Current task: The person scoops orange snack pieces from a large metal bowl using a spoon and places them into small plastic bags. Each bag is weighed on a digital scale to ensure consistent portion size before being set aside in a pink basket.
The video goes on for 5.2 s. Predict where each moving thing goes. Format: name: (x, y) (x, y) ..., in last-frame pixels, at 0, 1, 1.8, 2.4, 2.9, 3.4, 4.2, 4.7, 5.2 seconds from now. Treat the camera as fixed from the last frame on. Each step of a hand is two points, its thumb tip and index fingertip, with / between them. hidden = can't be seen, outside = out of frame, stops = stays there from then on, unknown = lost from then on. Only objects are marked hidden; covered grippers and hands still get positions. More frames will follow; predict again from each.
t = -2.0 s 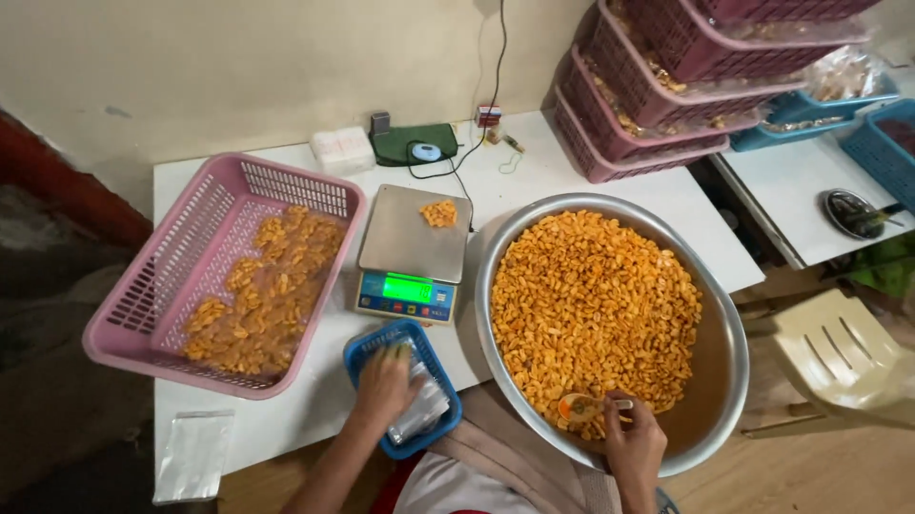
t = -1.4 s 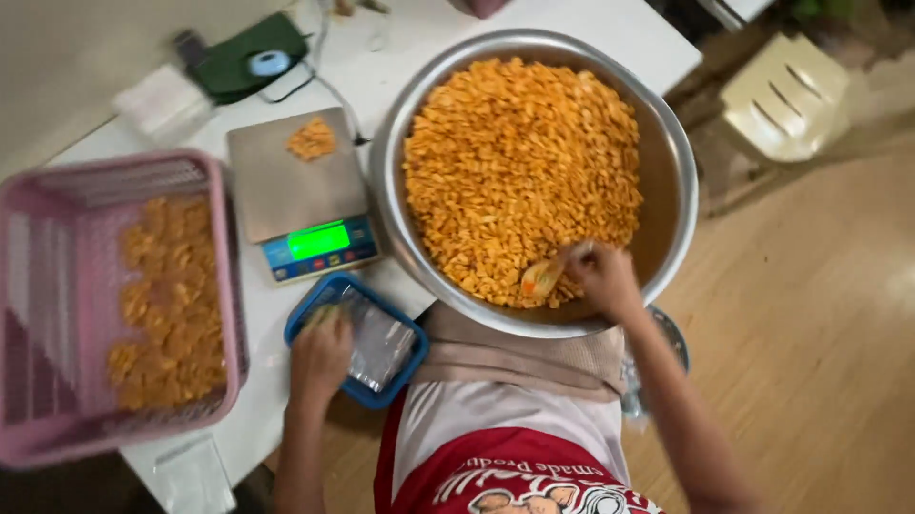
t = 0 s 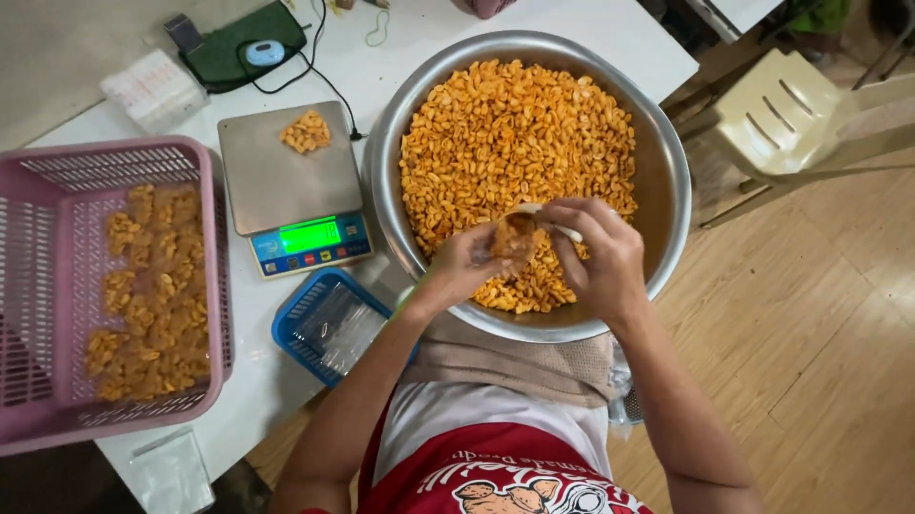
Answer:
white plastic soup spoon: (540, 217) (523, 260) (575, 220) (572, 235) (586, 179) (529, 260) (547, 213) (587, 221) (521, 242)
small clear snack bag: (306, 133) (306, 133) (505, 259) (137, 210) hidden hidden hidden hidden hidden
small clear snack bag: (512, 243) (268, 144) (258, 151) stops
small clear snack bag: hidden hidden hidden hidden hidden (330, 302) (501, 242) (394, 148) (310, 137)
left hand: (512, 261)/(508, 227) (304, 145)/(306, 148) (500, 292)/(510, 230) (131, 215)/(138, 212) (356, 326)/(331, 323) (342, 304)/(353, 299) (500, 267)/(500, 244) (401, 150)/(403, 152) (259, 165)/(254, 166)
right hand: (552, 224)/(543, 218) (528, 248)/(525, 249) (601, 202)/(600, 200) (594, 217)/(594, 218) (603, 181)/(601, 178) (531, 255)/(527, 252) (566, 213)/(559, 208) (612, 209)/(611, 207) (537, 231)/(535, 224)

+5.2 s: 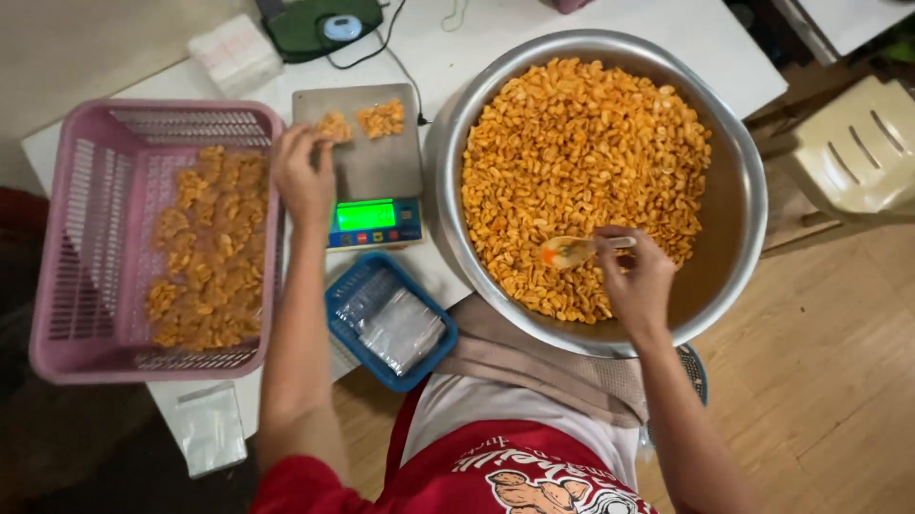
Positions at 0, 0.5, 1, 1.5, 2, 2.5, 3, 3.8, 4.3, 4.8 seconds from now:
white plastic soup spoon: (580, 248) (555, 256) (779, 348) (795, 344) (662, 279) (662, 284) (651, 213) (617, 243) (600, 223) (593, 255)
small clear snack bag: (332, 128) (416, 203) (560, 259) (581, 267) (576, 310) (190, 170) hidden hidden hidden hidden
small clear snack bag: hidden hidden hidden hidden hidden hidden hidden (502, 247) (555, 244) (526, 246)
left hand: (328, 138)/(324, 139) (417, 210)/(407, 164) (557, 266)/(572, 240) (574, 266)/(594, 256) (575, 273)/(587, 291) (186, 140)/(180, 144) (404, 313)/(385, 303) (520, 259)/(516, 252) (558, 269)/(567, 235) (530, 273)/(540, 227)
right hand: (599, 240)/(598, 232) (570, 252)/(565, 249) (818, 344)/(815, 338) (832, 339)/(825, 334) (694, 272)/(691, 267) (683, 274)/(683, 274) (657, 210)/(658, 213) (640, 233)/(640, 227) (614, 242)/(605, 236) (610, 251)/(608, 244)

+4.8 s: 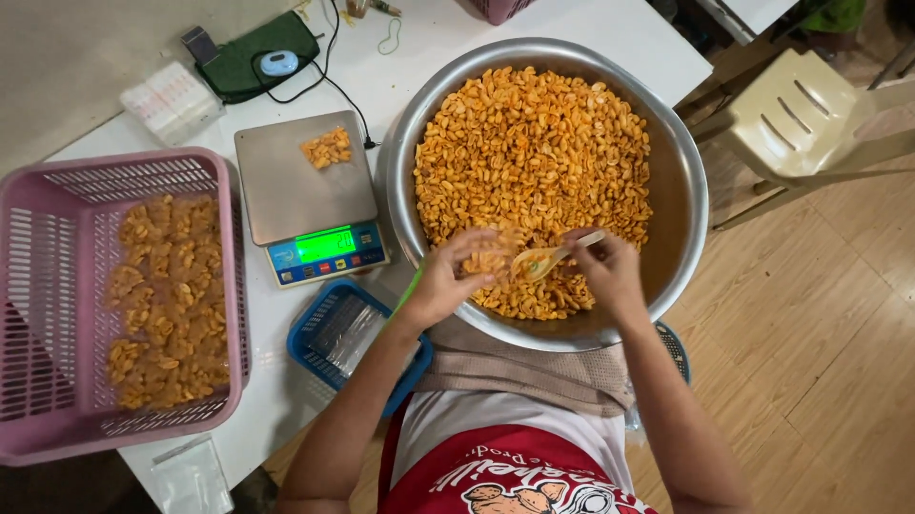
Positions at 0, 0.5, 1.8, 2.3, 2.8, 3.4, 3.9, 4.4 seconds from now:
white plastic soup spoon: (552, 256) (593, 214) (560, 276) (559, 278) (565, 273) (563, 266) (590, 215) (544, 266)
small clear snack bag: (327, 148) (327, 148) (490, 234) (503, 251) (493, 253) (148, 281) hidden hidden
small clear snack bag: (488, 256) (515, 258) (261, 160) stops
left hand: (494, 281)/(497, 236) (520, 267)/(520, 245) (484, 233)/(492, 225) (497, 229)/(513, 238) (459, 227)/(476, 236) (159, 262)/(137, 262) (371, 326)/(345, 314) (320, 307)/(329, 292)
right hand: (568, 249)/(565, 243) (615, 220)/(611, 215) (573, 270)/(568, 261) (574, 269)/(569, 261) (580, 263)/(577, 259) (581, 259)/(582, 253) (598, 208)/(596, 210) (549, 264)/(542, 258)

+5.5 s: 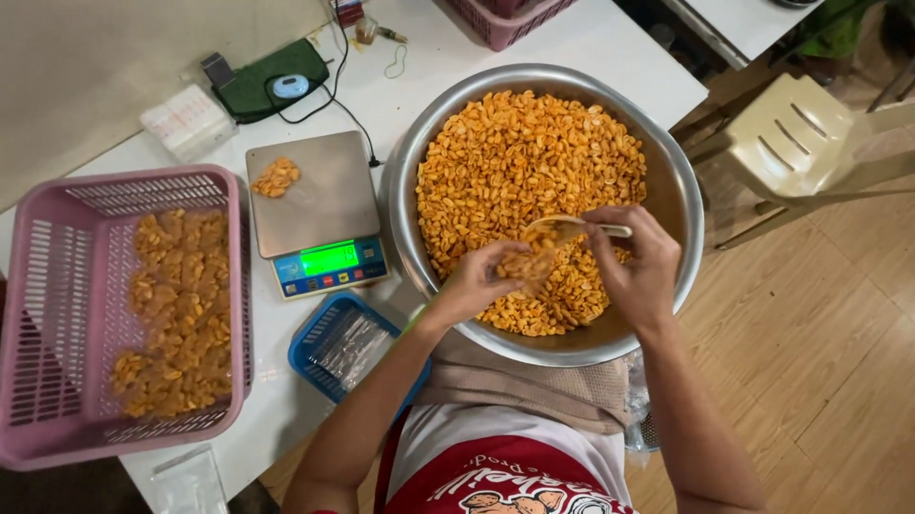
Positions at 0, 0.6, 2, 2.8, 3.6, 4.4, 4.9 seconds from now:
white plastic soup spoon: (569, 227) (597, 235) (585, 233) (548, 277) (538, 280) (569, 226) (564, 270)
small clear snack bag: (528, 264) (437, 211) (340, 175) stops
small clear snack bag: hidden hidden hidden (334, 321) (440, 289) (518, 266) (293, 177)
left hand: (517, 284)/(523, 250) (442, 210)/(450, 214) (370, 335)/(352, 328) (325, 327)/(335, 319) (455, 285)/(450, 278) (517, 278)/(520, 255) (310, 167)/(310, 166)
right hand: (590, 227)/(586, 221) (622, 223)/(623, 222) (588, 235)/(590, 231) (556, 268)/(554, 266) (541, 272)/(539, 271) (591, 229)/(588, 224) (581, 263)/(576, 258)

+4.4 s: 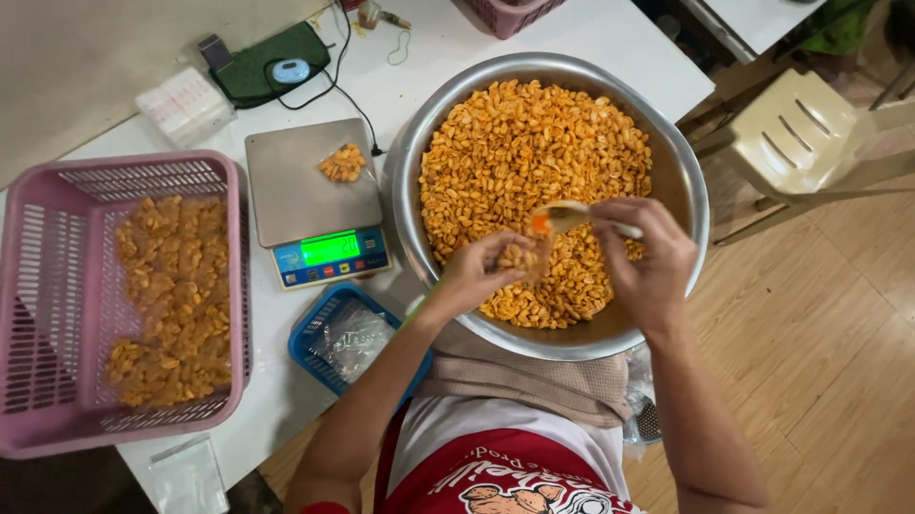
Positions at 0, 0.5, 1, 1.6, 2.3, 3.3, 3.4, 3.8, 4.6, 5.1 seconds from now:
white plastic soup spoon: (578, 218) (569, 263) (546, 277) (563, 265) (601, 234) (562, 243) (570, 229) (541, 233) (536, 281) (570, 256)
small clear snack bag: (343, 163) (343, 163) (372, 193) (522, 300) hidden hidden hidden hidden hidden hidden
small clear snack bag: (523, 258) (294, 164) (282, 166) (282, 166) (282, 166) (282, 166) (282, 166) (282, 166) (288, 161) (376, 222)
small clear snack bag: hidden hidden hidden hidden hidden (475, 272) (486, 270) (515, 258) (347, 162) (347, 162)
left hand: (522, 271)/(525, 247) (312, 154)/(312, 153) (354, 167)/(367, 168) (502, 258)/(502, 265) (342, 318)/(334, 303) (479, 280)/(473, 273) (491, 279)/(486, 268) (516, 281)/(513, 246) (309, 186)/(304, 164) (388, 239)/(385, 203)
right hand: (599, 222)/(596, 217) (586, 257)/(581, 251) (563, 270)/(558, 263) (567, 269)/(566, 258) (622, 213)/(615, 223) (578, 231)/(579, 226) (590, 216)/(591, 210) (555, 249)/(546, 243) (541, 272)/(538, 267) (591, 246)/(589, 240)

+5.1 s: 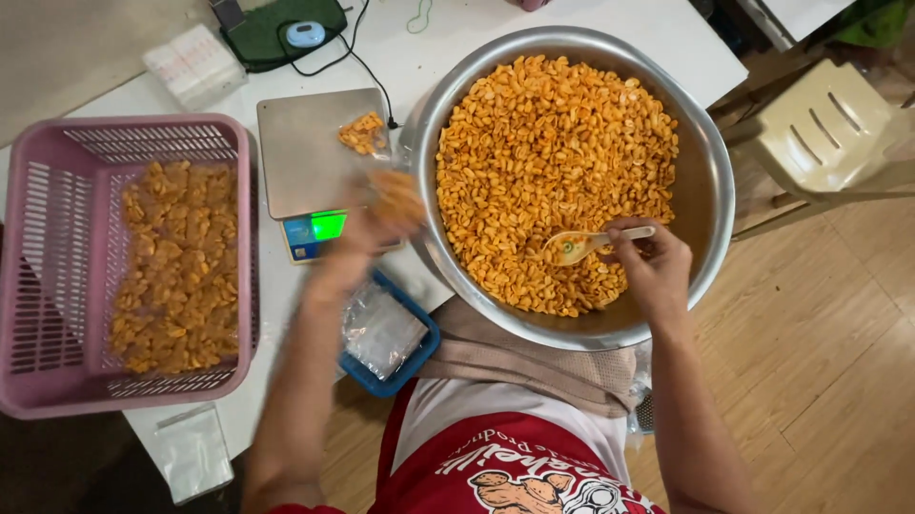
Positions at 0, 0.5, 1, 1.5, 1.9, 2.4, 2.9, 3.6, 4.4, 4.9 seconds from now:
white plastic soup spoon: (590, 243) (630, 217) (602, 260) (576, 247) (561, 255) (599, 217) (608, 203) (588, 258) (607, 215) (582, 239)
small clear snack bag: (393, 197) (496, 261) hidden hidden hidden hidden hidden hidden hidden hidden
small clear snack bag: (363, 134) (363, 134) (363, 134) (363, 134) (363, 134) (363, 134) (363, 134) (363, 134) (518, 248) (375, 194)
small clear snack bag: hidden hidden hidden hidden hidden (511, 241) (550, 234) (321, 133) (302, 139) (302, 139)
left hand: (405, 215)/(404, 177) (497, 263)/(501, 244) (160, 292)/(138, 302) (360, 315)/(350, 308) (411, 263)/(415, 260) (512, 247)/(508, 247) (548, 258)/(549, 220) (334, 135)/(324, 126) (521, 267)/(517, 207) (371, 197)/(380, 197)
right hand: (613, 234)/(612, 227) (659, 209)/(658, 206) (624, 248)/(622, 249) (576, 263)/(574, 252) (552, 258)/(555, 259) (617, 216)/(618, 205) (634, 200)/(633, 193) (615, 247)/(614, 242) (632, 214)/(631, 208) (607, 225)/(605, 221)

